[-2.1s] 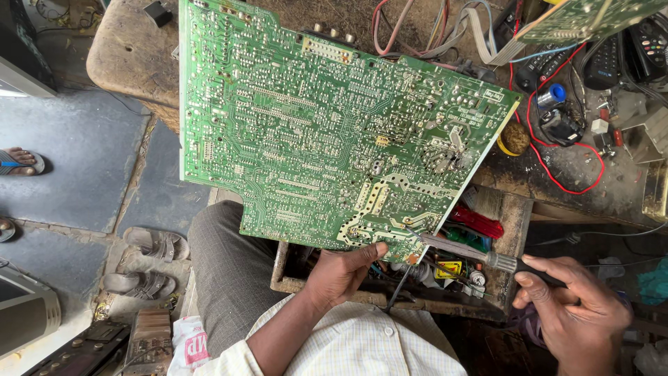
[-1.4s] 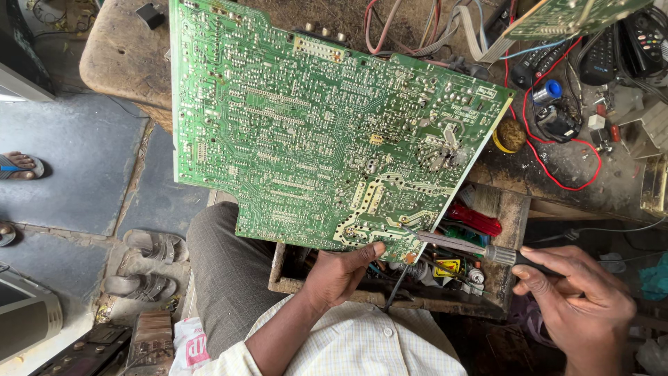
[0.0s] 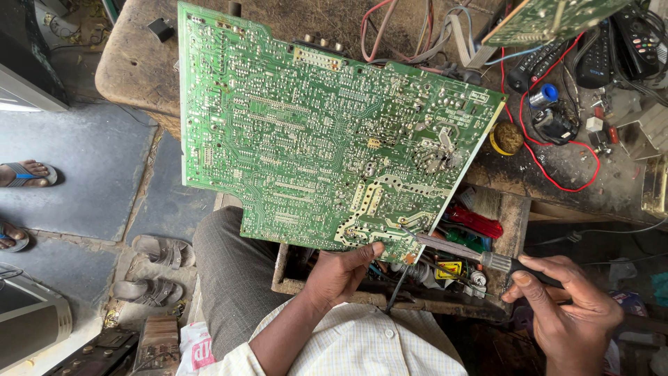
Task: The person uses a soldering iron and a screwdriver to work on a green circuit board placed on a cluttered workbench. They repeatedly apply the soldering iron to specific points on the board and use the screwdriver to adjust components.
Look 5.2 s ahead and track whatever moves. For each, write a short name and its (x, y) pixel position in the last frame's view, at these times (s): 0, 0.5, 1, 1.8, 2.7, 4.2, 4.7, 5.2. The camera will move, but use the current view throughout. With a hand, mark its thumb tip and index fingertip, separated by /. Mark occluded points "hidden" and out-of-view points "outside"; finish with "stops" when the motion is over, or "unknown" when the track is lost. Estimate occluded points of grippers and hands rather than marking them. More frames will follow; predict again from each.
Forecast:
large green circuit board: (324, 145) (311, 144) (298, 140) (293, 137) (299, 157) (317, 143) (324, 145) (326, 146)
black-handled soldering iron: (495, 261) outside outside (645, 190) stops
small green screwdriver: hidden hidden hidden hidden (587, 168) (567, 171) (443, 252) (439, 251)
left hand: (379, 245)/(374, 228) (377, 245)/(365, 245) (366, 252)/(360, 226) (358, 248)/(357, 231) (366, 243)/(350, 211) (371, 248)/(366, 220) (375, 248)/(370, 223) (378, 248)/(372, 222)
right hand: (520, 276)/(524, 259) outside outside (455, 269)/(447, 257) (584, 169)/(605, 166) (566, 171)/(582, 170) (445, 261)/(452, 248) (439, 261)/(445, 247)

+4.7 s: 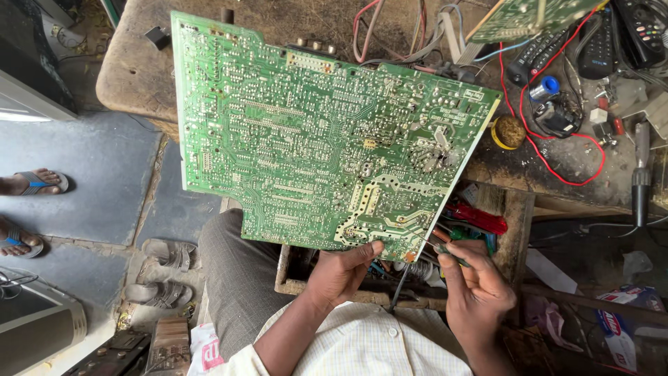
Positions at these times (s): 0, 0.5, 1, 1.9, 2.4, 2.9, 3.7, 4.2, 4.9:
large green circuit board: (322, 146) (323, 147) (325, 148) (325, 150) (299, 151) (298, 148) (286, 159) (284, 158) (295, 158)
black-handled soldering iron: (641, 175) (641, 175) (641, 175) (641, 175) (641, 175) outside (656, 238) (641, 225) (638, 216)
small green screwdriver: (443, 250) (439, 249) (436, 246) (439, 246) (497, 249) hidden hidden hidden hidden
left hand: (375, 247)/(370, 222) (378, 247)/(372, 221) (377, 248)/(372, 223) (378, 248)/(372, 224) (371, 251)/(362, 237) (371, 243)/(357, 212) (361, 247)/(342, 210) (361, 245)/(340, 210) (364, 248)/(347, 215)
right hand: (446, 258)/(451, 245) (440, 259)/(445, 244) (436, 256)/(441, 245) (440, 251)/(446, 244) (513, 266)/(523, 256) (646, 222)/outside (664, 262)/outside (645, 248)/(661, 231) (644, 238)/(664, 219)

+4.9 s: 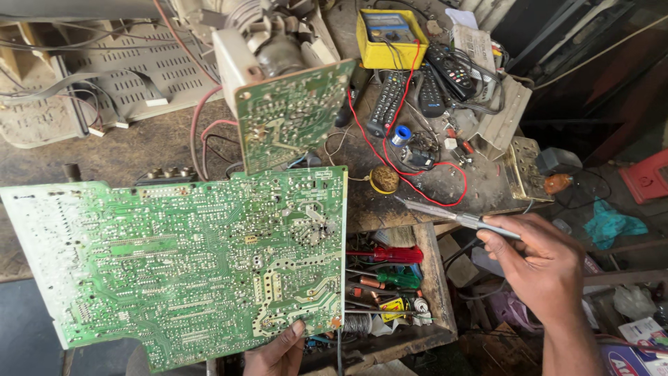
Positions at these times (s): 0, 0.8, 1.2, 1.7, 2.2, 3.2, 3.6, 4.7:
large green circuit board: (198, 263) (206, 252) (216, 248) (224, 241) (224, 243) (219, 243) stops
black-handled soldering iron: (469, 220) (464, 213) (449, 285) (411, 309) (411, 310) (388, 342) (382, 346) (378, 347)
left hand: (295, 324)/(272, 295) (299, 318)/(286, 297) (303, 321)/(294, 300) (310, 317)/(303, 297) (310, 319)/(300, 292) (300, 314)/(295, 286) stops
right hand: (485, 233)/(490, 214) (488, 222)/(491, 205) (492, 295)/(482, 274) (441, 308)/(438, 303) (443, 311)/(439, 305) (419, 352)/(416, 334) (408, 356)/(408, 336) (402, 356)/(402, 336)

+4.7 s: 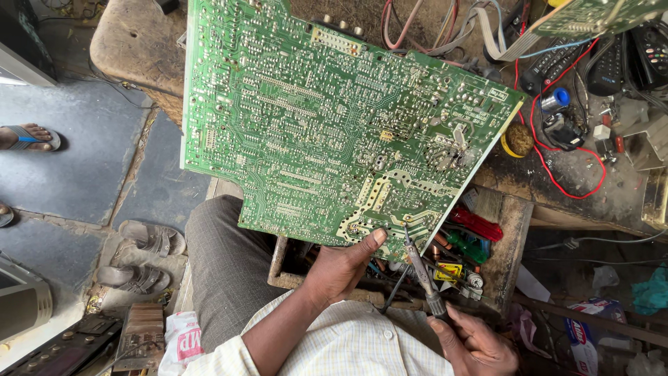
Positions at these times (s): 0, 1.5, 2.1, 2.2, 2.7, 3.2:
large green circuit board: (334, 133) (337, 107) (334, 108) (340, 97) (382, 82) (392, 80)
black-handled soldering iron: (435, 303) (476, 277) (475, 276) (484, 275) (502, 279) (470, 260)
left hand: (380, 235)/(376, 208) (382, 220)/(384, 210) (388, 240)/(391, 248) (387, 232)/(383, 248) (404, 227)/(387, 227) (654, 152)/(658, 149)
right hand: (441, 323)/(448, 306) (485, 305)/(493, 282) (484, 303)/(495, 281) (493, 301)/(506, 278) (507, 304)/(518, 282) (478, 290)/(487, 263)

